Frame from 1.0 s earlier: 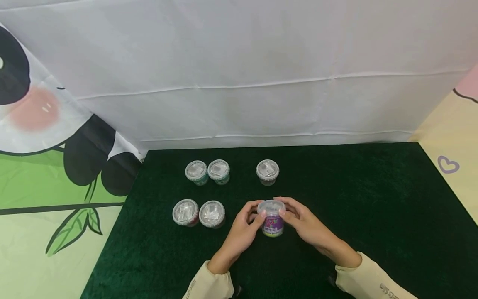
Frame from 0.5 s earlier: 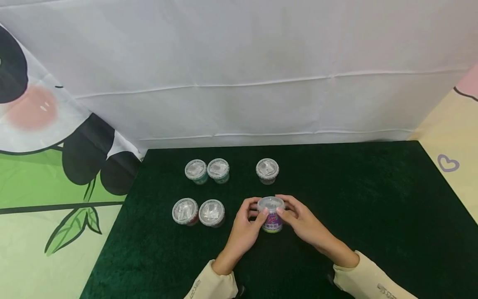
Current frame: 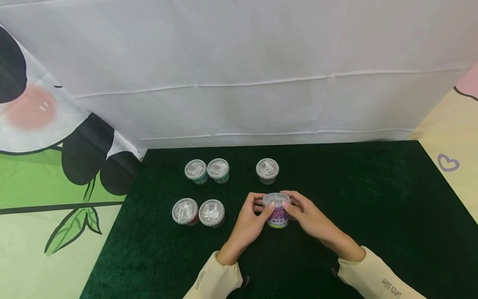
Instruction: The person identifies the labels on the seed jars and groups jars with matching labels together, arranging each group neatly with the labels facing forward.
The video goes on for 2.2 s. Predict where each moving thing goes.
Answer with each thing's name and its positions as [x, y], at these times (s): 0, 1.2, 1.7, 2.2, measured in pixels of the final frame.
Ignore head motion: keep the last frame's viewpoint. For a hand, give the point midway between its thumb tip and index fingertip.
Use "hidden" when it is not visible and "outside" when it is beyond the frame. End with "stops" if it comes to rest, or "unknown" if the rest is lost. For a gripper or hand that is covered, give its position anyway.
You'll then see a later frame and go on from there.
seed jar with purple label: [277, 210] [297, 183] [297, 174] [293, 171]
left hand: [263, 199] [286, 180] [285, 172] [282, 169]
right hand: [274, 196] [294, 178] [293, 171] [289, 167]

